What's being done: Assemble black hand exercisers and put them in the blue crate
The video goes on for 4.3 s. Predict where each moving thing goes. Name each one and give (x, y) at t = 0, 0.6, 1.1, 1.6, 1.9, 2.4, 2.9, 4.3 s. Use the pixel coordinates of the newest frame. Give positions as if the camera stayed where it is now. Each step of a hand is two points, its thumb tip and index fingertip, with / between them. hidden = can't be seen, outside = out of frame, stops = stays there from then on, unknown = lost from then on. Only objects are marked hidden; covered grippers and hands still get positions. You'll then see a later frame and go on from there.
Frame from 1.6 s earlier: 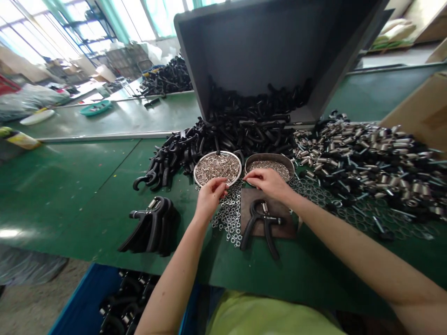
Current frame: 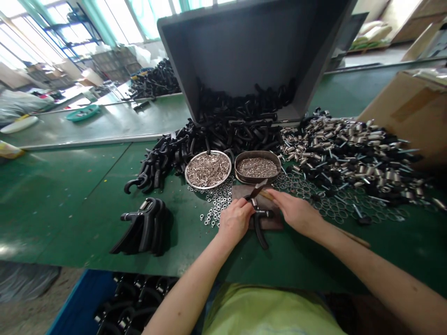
wooden-handled hammer: (307, 215) (307, 237) (343, 237) (311, 217) (311, 217) (311, 217) hidden (302, 200)
black hand exerciser: (254, 217) (251, 217) (242, 210) (253, 212) (251, 214) (251, 214) (250, 214) (254, 211)
left hand: (254, 210)/(251, 213) (243, 219)/(241, 216) (251, 219)/(250, 209) (251, 207)/(250, 196) (252, 173)/(251, 173) (253, 169)/(254, 169) (241, 189)/(238, 189) (252, 208)/(249, 202)
right hand: (278, 198)/(268, 189) (282, 219)/(271, 206) (303, 212)/(299, 204) (261, 174)/(261, 174) (265, 165)/(262, 166) (263, 183)/(262, 183) (255, 193)/(254, 196) (288, 198)/(279, 186)

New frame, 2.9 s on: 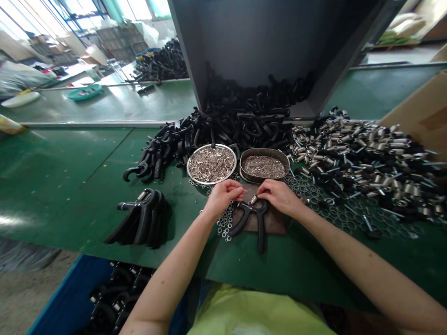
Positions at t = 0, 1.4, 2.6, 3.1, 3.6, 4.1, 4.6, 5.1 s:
wooden-handled hammer: hidden (314, 208) hidden (325, 238) stops
black hand exerciser: (252, 216) (257, 213) (231, 209) (138, 208) (132, 206) (130, 255) (145, 250) (130, 264)
stack of black hand exercisers: (141, 220) (141, 220) (141, 220) (141, 220) (141, 224) (142, 228) (151, 225) (141, 234)
left hand: (246, 188)/(242, 189) (255, 209)/(252, 203) (222, 212)/(217, 212) (116, 211)/(120, 217) (116, 212)/(136, 219) (138, 275)/(152, 237) (160, 257)/(166, 228) (142, 282)/(139, 249)
right hand: (260, 194)/(259, 197) (299, 205)/(289, 190) unknown

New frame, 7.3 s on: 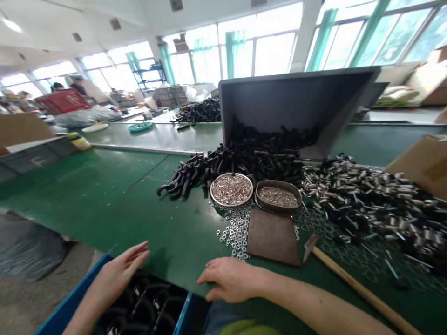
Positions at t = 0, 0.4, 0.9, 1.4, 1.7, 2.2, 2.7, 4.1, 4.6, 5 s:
black exerciser handle with slot: hidden hidden (259, 157) (212, 217) (215, 234) (212, 241) (245, 251) (272, 263) (271, 259) (271, 247)
metal spring with adjusting screw: hidden hidden hidden (321, 196) (307, 220) (287, 244) (273, 251) (277, 243) (279, 233) (277, 234)
left hand: (171, 241)/(169, 232) (260, 176)/(267, 177) (262, 162)/(263, 161) (216, 221)/(220, 216) (210, 235)/(221, 232) (206, 240)/(218, 239) (265, 252)/(262, 247) (290, 264)/(279, 257) (270, 231)/(282, 251) (282, 243)/(278, 254)
right hand: (207, 301)/(197, 285) (292, 231)/(280, 223) (318, 203)/(318, 206) (317, 200)/(315, 195) (300, 218)/(304, 218) (287, 238)/(285, 238) (270, 252)/(266, 250) (302, 228)/(303, 229) (284, 235)/(283, 238) (281, 236)/(278, 241)

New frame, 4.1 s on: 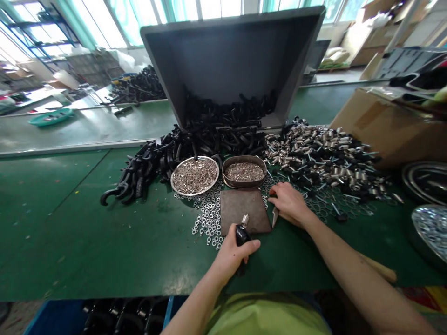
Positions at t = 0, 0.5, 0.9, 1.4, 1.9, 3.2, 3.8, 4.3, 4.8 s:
black exerciser handle with slot: (242, 242) (240, 239) (240, 227) (229, 232) (235, 229) (224, 220) (235, 220) stops
metal spring with adjusting screw: (245, 221) (245, 212) (244, 211) (228, 205) (226, 209) (223, 204) (238, 209) stops
left hand: (258, 239)/(249, 232) (236, 212)/(251, 227) (249, 221)/(248, 230) (222, 208)/(235, 219) (230, 214)/(233, 218) (238, 224)/(221, 212) (245, 231)/(234, 213) (243, 232)/(235, 215) (244, 232)/(237, 209)
right hand: (268, 197)/(269, 197) (249, 213)/(249, 216) (248, 213)/(246, 218) (277, 171)/(271, 169) (244, 219)/(236, 218) (222, 199)/(226, 207) (201, 178)/(200, 179) (233, 205)/(236, 209) (242, 188)/(242, 190)

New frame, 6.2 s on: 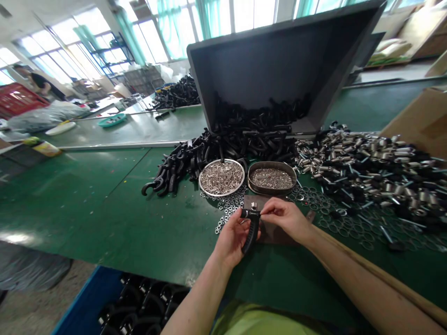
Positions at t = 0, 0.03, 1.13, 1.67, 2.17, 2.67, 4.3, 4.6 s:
wooden-handled hammer: (356, 256) (356, 256) (349, 254) (337, 252) (338, 254) (318, 227) stops
black exerciser handle with slot: (251, 230) (251, 229) (263, 229) (263, 228) (263, 228) (283, 237) hidden hidden
metal spring with adjusting screw: (254, 206) (254, 205) (270, 217) (270, 217) (269, 217) (288, 213) hidden hidden
left hand: (241, 208)/(252, 215) (242, 208)/(252, 215) (271, 242)/(261, 221) (271, 243)/(261, 222) (270, 242)/(261, 222) (294, 254)/(279, 227) (175, 193)/(179, 195) (174, 190)/(176, 185)
right hand: (260, 216)/(261, 216) (260, 216)/(262, 216) (309, 236)/(308, 225) (311, 231)/(295, 216) (308, 237)/(297, 225) (285, 233)/(278, 217) unknown

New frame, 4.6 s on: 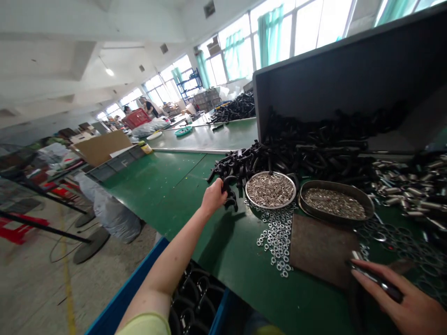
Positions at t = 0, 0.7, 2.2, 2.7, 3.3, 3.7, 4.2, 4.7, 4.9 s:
wooden-handled hammer: (419, 288) (419, 288) (419, 288) hidden hidden hidden hidden outside (443, 310)
black exerciser handle with slot: hidden (350, 291) (327, 274) (324, 266) stops
metal spring with adjusting screw: hidden (331, 245) (325, 244) (323, 241) (320, 237) stops
black hooked exerciser handle: (226, 185) (312, 247) (310, 243) (299, 250) (299, 250) (299, 250) (307, 238) stops
left hand: (226, 193)/(228, 189) (362, 291)/(329, 254) (326, 262)/(315, 227) (270, 199)/(270, 200) (280, 213)/(272, 212) (303, 232)/(299, 233) (318, 245)/(315, 245) (311, 250)/(317, 244) (310, 247)/(317, 245)

